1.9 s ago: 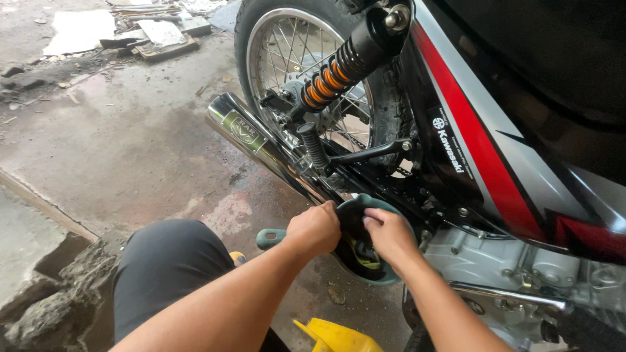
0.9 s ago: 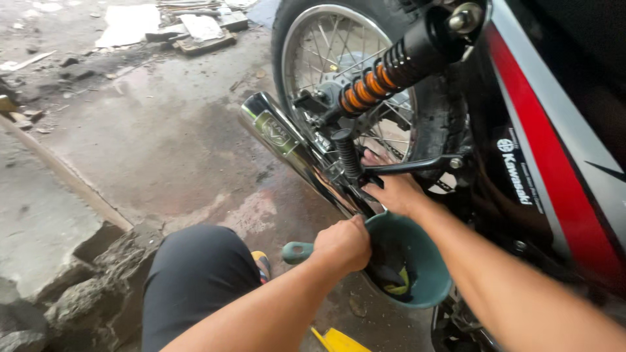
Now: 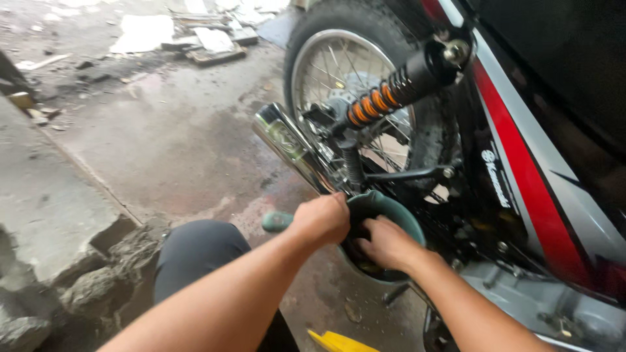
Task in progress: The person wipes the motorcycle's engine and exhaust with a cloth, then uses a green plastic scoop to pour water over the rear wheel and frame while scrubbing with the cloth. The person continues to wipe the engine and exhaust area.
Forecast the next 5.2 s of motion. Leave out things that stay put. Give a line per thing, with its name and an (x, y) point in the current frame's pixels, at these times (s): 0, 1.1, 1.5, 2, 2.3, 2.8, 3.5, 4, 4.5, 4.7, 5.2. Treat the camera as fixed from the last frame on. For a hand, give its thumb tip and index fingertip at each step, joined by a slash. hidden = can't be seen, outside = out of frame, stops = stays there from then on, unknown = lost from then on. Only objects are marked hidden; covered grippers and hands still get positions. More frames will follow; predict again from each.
green plastic scoop: (379, 235) (301, 178) (308, 171) (317, 177) (314, 175) (314, 178) (303, 167) (303, 166) (313, 172) (317, 170) (311, 171)
left hand: (338, 217)/(337, 211) (266, 167)/(268, 168) (270, 166)/(272, 164) (277, 170)/(281, 166) (275, 172)/(278, 175) (274, 174)/(278, 178) (267, 162)/(270, 159) (267, 152)/(268, 150) (278, 167)/(282, 162) (280, 166)/(284, 161) (273, 166)/(277, 163)
right hand: (357, 239)/(361, 225) (298, 163)/(300, 165) (312, 101)/(319, 105) (348, 141)/(349, 133) (343, 125)/(343, 124) (335, 146)/(324, 135) (305, 180)/(301, 174) (301, 132)/(310, 136) (326, 117)/(317, 114) (332, 123)/(323, 124) (339, 140)/(331, 133)

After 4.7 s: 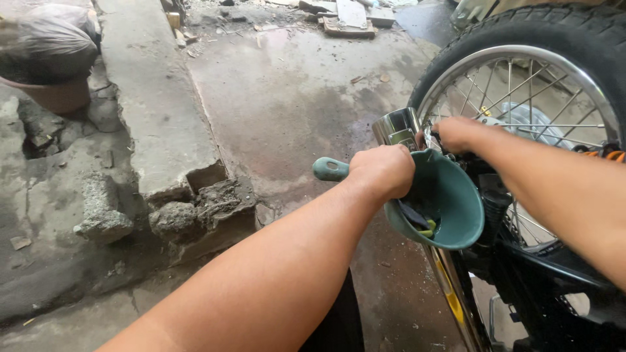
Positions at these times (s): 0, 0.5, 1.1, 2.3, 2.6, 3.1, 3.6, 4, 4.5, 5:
green plastic scoop: (434, 199) (424, 197) (422, 196) (423, 197) (421, 194) (423, 191) (421, 190) (418, 194) (420, 199) (416, 201)
left hand: (393, 178)/(397, 173) (385, 174)/(387, 171) (382, 173)/(384, 169) (383, 172)/(384, 167) (385, 167)/(386, 163) (387, 163)/(387, 156) (381, 168)/(384, 161) (380, 168)/(384, 162) (379, 174)/(384, 169) (378, 174)/(383, 169)
right hand: (448, 141)/(436, 137) (452, 165)/(443, 152) (435, 174)/(437, 168) (464, 137)/(457, 134) (409, 194)/(414, 193) (407, 178)/(404, 182) (456, 116)/(452, 128) (482, 175)/(474, 158) (463, 158)/(460, 152) (453, 166)/(446, 168)

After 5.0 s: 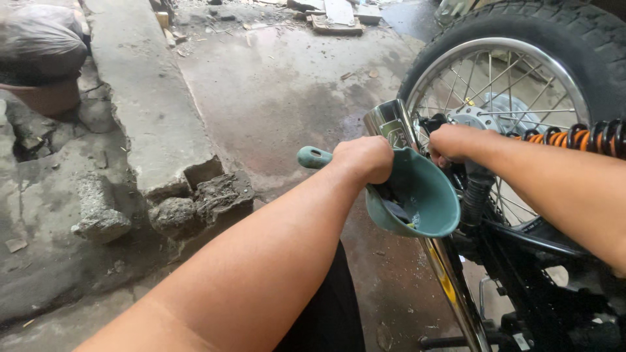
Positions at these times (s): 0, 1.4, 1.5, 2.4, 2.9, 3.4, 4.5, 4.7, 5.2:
green plastic scoop: (413, 193) (413, 237) (419, 261) (449, 336) (464, 340) (460, 338) (460, 328) (458, 321) (468, 314)
dark grey and yellow-green cloth: (396, 209) (396, 209) (396, 209) outside outside outside (515, 275) (555, 319) (503, 244)
left hand: (375, 167)/(379, 163) (382, 207)/(382, 204) (384, 226)/(384, 222) (428, 296)/(427, 274) (432, 298)/(428, 279) (433, 298)/(430, 279) (411, 291)/(416, 278) (415, 286)/(413, 282) (415, 285)/(420, 271)
right hand: (448, 160)/(441, 162) (398, 249)/(405, 224) (400, 272)/(406, 245) (448, 332)/(445, 322) (432, 331)/(439, 332) (428, 351)/(436, 319) (480, 261)/(494, 244) (500, 286)/(515, 267) (490, 224)/(482, 214)

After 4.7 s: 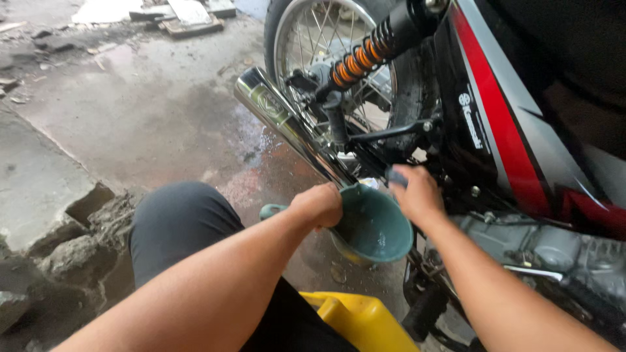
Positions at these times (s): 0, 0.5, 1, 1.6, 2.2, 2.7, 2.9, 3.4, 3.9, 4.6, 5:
green plastic scoop: (369, 225) (372, 215) (372, 212) (364, 235) (367, 234) (366, 235) (362, 237) (360, 236) (371, 222) (368, 230) (365, 233)
dark grey and yellow-green cloth: (397, 178) (352, 145) (368, 204) (365, 233) (357, 244) (362, 241) (357, 246) stops
left hand: (328, 214)/(328, 214) (327, 213)/(330, 202) (327, 211)/(323, 199) (328, 221)/(323, 226) (329, 221)/(325, 217) (326, 221)/(325, 213) (326, 218)/(325, 207) (326, 216)/(327, 206) (332, 207)/(334, 189) (324, 221)/(326, 205) (321, 226)/(325, 202)
right hand: (388, 185)/(393, 166) (365, 142)/(358, 138) (366, 205)/(369, 192) (358, 237)/(357, 227) (359, 258)/(354, 222) (353, 240)/(355, 235) (347, 234)/(349, 242) (355, 218)/(354, 229) (395, 181)/(390, 175) (386, 198)/(396, 168) (390, 197)/(398, 172)

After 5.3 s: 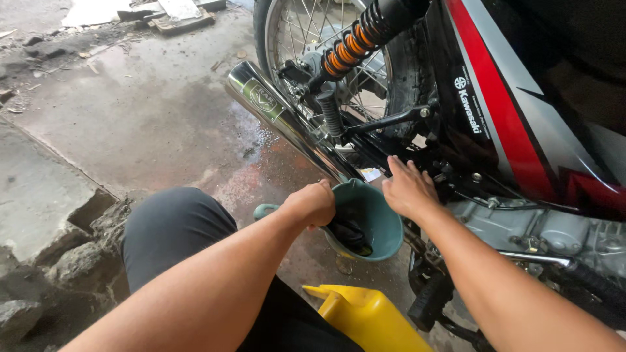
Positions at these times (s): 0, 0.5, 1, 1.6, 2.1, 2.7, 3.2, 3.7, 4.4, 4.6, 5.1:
right hand: (389, 184)/(396, 159) (398, 185)/(397, 160) (398, 188)/(397, 160) (397, 189)/(396, 160) (395, 189)/(397, 159) (396, 190)/(396, 163) (394, 188)/(393, 154) (397, 186)/(399, 158) (399, 186)/(401, 159) (399, 186)/(399, 162) (408, 189)/(403, 177)

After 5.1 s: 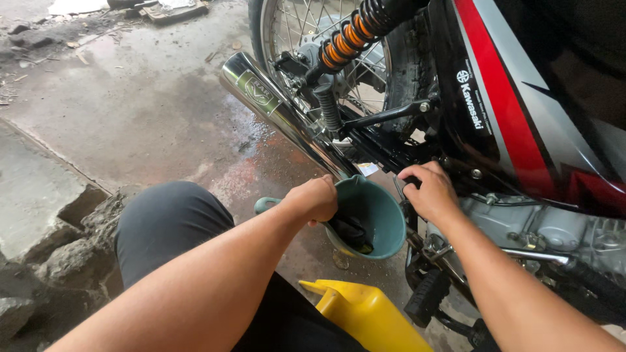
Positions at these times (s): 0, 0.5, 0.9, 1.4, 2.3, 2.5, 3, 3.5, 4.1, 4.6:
green plastic scoop: (364, 217) (364, 218) (366, 218) (367, 218) (375, 211) (375, 210) (373, 214) (370, 220) (370, 218) (377, 220)
dark grey and yellow-green cloth: (351, 233) (351, 233) (351, 233) (356, 225) (380, 152) (401, 163) (395, 161) (407, 187) (407, 181) (366, 225)
left hand: (323, 206)/(323, 191) (322, 204)/(324, 192) (322, 206)/(325, 191) (328, 205)/(329, 192) (334, 200)/(333, 189) (327, 208)/(330, 185) (325, 214)/(327, 186) (326, 212)/(326, 194) (328, 206)/(327, 196) (322, 226)/(333, 208)
right hand: (409, 186)/(404, 174) (410, 187)/(403, 174) (411, 189)/(403, 174) (356, 231)/(355, 216) (380, 162)/(384, 143) (402, 172)/(400, 156) (399, 167)/(399, 150) (417, 195)/(408, 176) (416, 196)/(411, 170) (356, 233)/(361, 204)

